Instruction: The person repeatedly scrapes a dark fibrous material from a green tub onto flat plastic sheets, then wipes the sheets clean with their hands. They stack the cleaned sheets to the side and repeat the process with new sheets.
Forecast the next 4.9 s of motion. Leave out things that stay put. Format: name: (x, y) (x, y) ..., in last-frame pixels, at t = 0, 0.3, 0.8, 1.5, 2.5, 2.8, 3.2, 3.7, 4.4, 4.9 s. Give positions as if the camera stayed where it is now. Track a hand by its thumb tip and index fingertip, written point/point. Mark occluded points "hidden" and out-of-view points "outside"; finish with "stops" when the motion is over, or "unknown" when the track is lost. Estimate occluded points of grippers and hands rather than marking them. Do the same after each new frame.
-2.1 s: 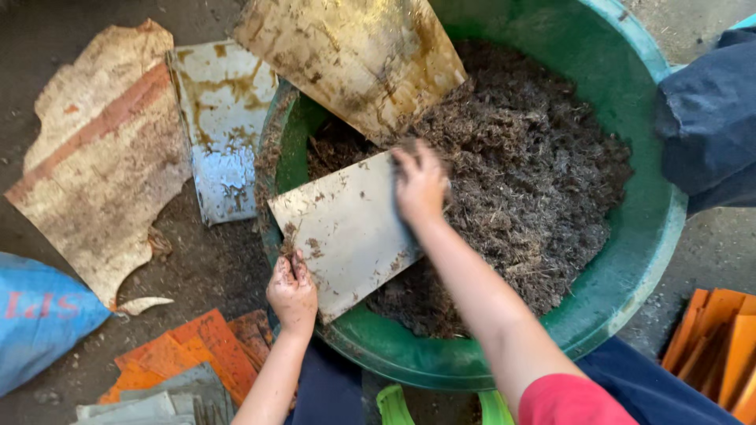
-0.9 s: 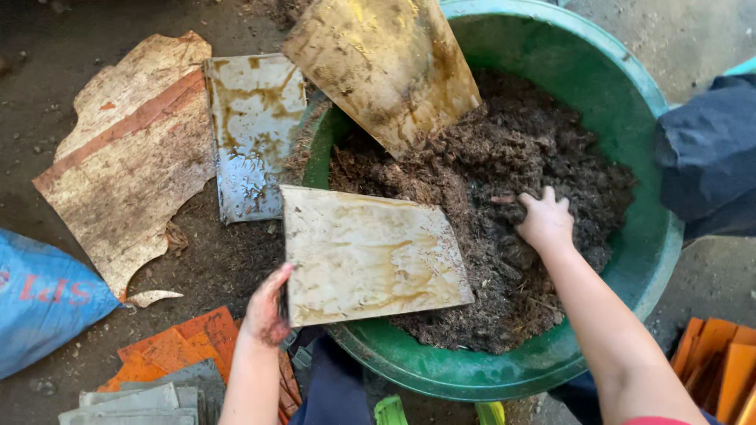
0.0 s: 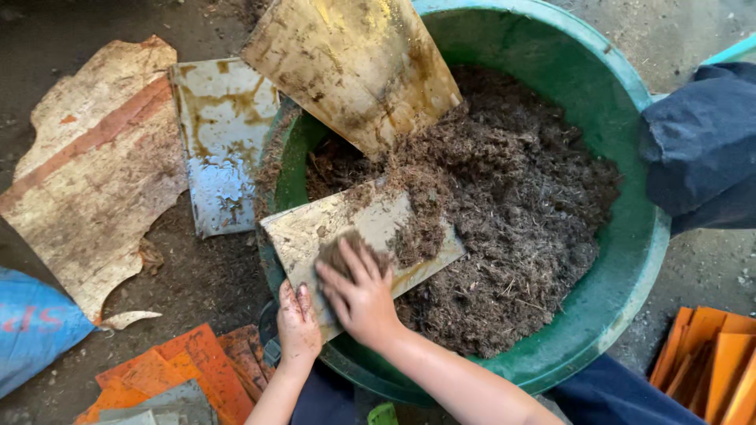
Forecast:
pale translucent plastic sheet: (360, 251) (356, 252) (356, 244) (366, 240) (343, 236) (352, 231) (362, 221) (367, 225) (361, 226) (368, 220)
handful of dark fibrous material: (351, 257) (456, 194) (444, 251) (499, 204) (368, 173) (444, 168) (389, 245) (471, 187) (416, 235) (328, 183)
left hand: (305, 287)/(298, 278) (304, 286)/(297, 276) (308, 284)/(295, 275) (310, 275)/(289, 255) (304, 276)/(289, 258) (303, 268)/(287, 249) (309, 261)/(292, 241) (309, 270)/(292, 247) (311, 259)/(298, 234) (321, 263)/(281, 243)
right hand: (331, 287)/(323, 266) (432, 189)/(434, 174) (419, 257)/(423, 230) (473, 226)/(489, 190) (351, 183)/(356, 155) (415, 174)/(426, 144) (355, 255)/(383, 216) (449, 189)/(458, 156) (413, 247)/(427, 199) (319, 202)/(301, 178)

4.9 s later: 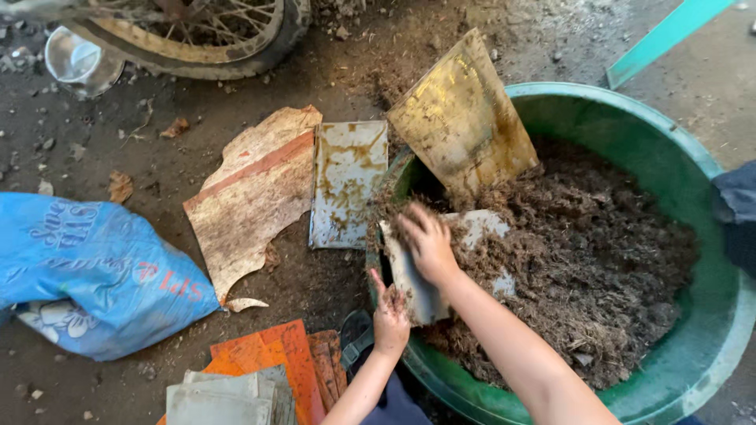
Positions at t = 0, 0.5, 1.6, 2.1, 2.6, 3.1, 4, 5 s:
pale translucent plastic sheet: (446, 262) (444, 261) (445, 269) (445, 267) (450, 264) (430, 276) (425, 271) (487, 201)
handful of dark fibrous material: (419, 224) (412, 215) (562, 272) (443, 247) (522, 278) (588, 248) (519, 271) hidden
left hand: (402, 292)/(371, 270) (393, 294)/(365, 268) (365, 284)/(376, 275) (362, 273)/(387, 276) (360, 270)/(393, 267) (376, 299)/(368, 283) (372, 298)/(359, 281) (453, 166)/(443, 139)
right hand: (410, 239)/(399, 218) (401, 221)/(391, 203) (538, 280)/(545, 257) (423, 233)/(431, 220) (495, 277)/(499, 262) (561, 258)/(576, 229) (500, 265)/(515, 248) (552, 229)/(539, 204)

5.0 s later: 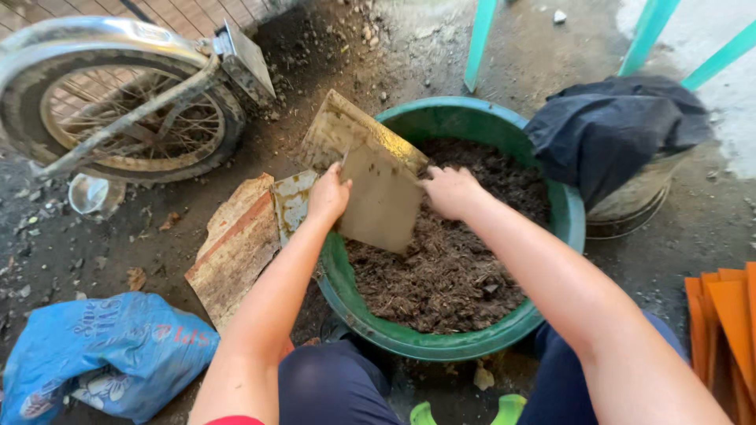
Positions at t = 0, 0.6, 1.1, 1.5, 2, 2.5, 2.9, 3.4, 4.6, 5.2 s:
pale translucent plastic sheet: (380, 198) (339, 165) (250, 226) (170, 407) outside (221, 414) stops
yellow-stained plastic sheet: (348, 132) (348, 132) (348, 132) (348, 132) (348, 132) (348, 132) (361, 148) (363, 215) (369, 248) (369, 248)
handful of dark fibrous material: hidden hidden hidden hidden hidden hidden hidden (432, 277) (436, 212) (388, 206)
left hand: (351, 182)/(339, 166) (286, 164)/(277, 155) (186, 240)/(176, 241) outside outside (292, 199)/(272, 178) (327, 141)/(315, 143) (309, 230)/(297, 227) (338, 288)/(325, 274) (336, 289)/(324, 277)
right hand: (428, 203)/(418, 189) (447, 205)/(442, 192) (456, 193)/(452, 178) (461, 200)/(454, 181) (468, 225)/(457, 204) (433, 313)/(409, 274) (429, 305)/(403, 277) (431, 290)/(423, 281) (422, 213)/(432, 200) (374, 210)/(374, 194)

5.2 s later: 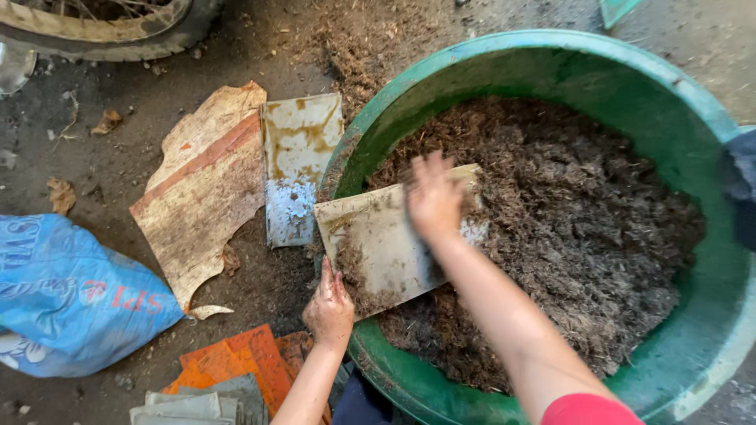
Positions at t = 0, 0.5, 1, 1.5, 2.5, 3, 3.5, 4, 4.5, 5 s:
yellow-stained plastic sheet: (396, 240) (412, 238) (404, 238) (401, 235) (407, 238) (420, 237) (425, 233) (424, 235) (413, 242) (405, 243)
handful of dark fibrous material: (432, 179) (546, 182) (428, 213) (376, 228) (536, 211) (504, 213) (405, 269) (353, 201) (433, 194) (502, 241)
left hand: (339, 277)/(325, 259) (344, 277)/(330, 257) (348, 270)/(336, 252) (341, 277)/(328, 257) (337, 276)/(326, 256) (360, 296)/(352, 276) (371, 305)/(356, 279) (367, 306)/(351, 282) (370, 307)/(355, 284) (359, 302)/(342, 289)
right hand: (412, 182)/(415, 156) (514, 202)/(514, 172) (415, 215)/(420, 184) (356, 226)/(377, 193) (510, 215)/(506, 186) (508, 231)/(502, 184) (394, 291)/(390, 258) (338, 208)/(327, 176) (415, 190)/(430, 164) (468, 228)/(464, 207)

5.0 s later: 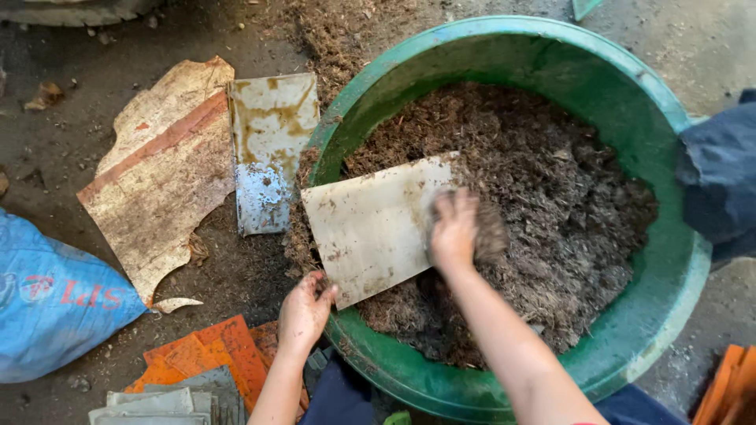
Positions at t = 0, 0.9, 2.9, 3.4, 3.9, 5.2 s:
handful of dark fibrous material: (475, 224) (537, 211) (421, 237) (397, 245) (425, 233) hidden
left hand: (335, 288)/(318, 274) (315, 224)/(285, 200) (316, 266)/(302, 251) (317, 269)/(302, 252) (314, 270)/(300, 254) (317, 265)/(308, 249)
right hand: (443, 212)/(438, 192) (502, 241)/(517, 197) (415, 238)/(406, 225) (393, 252)/(378, 230) (406, 226)/(407, 222) (485, 191)/(507, 137)

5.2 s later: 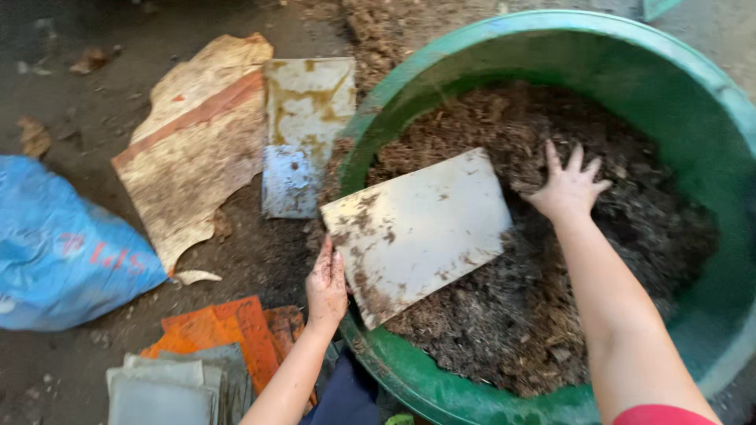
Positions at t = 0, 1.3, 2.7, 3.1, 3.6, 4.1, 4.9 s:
yellow-stained plastic sheet: (416, 234) (435, 220) (422, 231) (418, 229) (417, 224) (412, 230) (423, 208)
handful of dark fibrous material: hidden (357, 212) (503, 230) (402, 291) (405, 250) (567, 239) (405, 243)
left hand: (337, 255)/(329, 238) (383, 301)/(365, 264) (346, 262)/(375, 254) (334, 258)/(371, 249) (332, 259)/(359, 247) (346, 262)/(334, 244) (383, 279)/(362, 236)
right hand: (519, 197)/(551, 142) (356, 237)/(343, 198) (479, 235)/(486, 211) (395, 317)/(388, 281) (385, 270)/(373, 246) (551, 251)/(546, 218) (390, 276)/(371, 245)

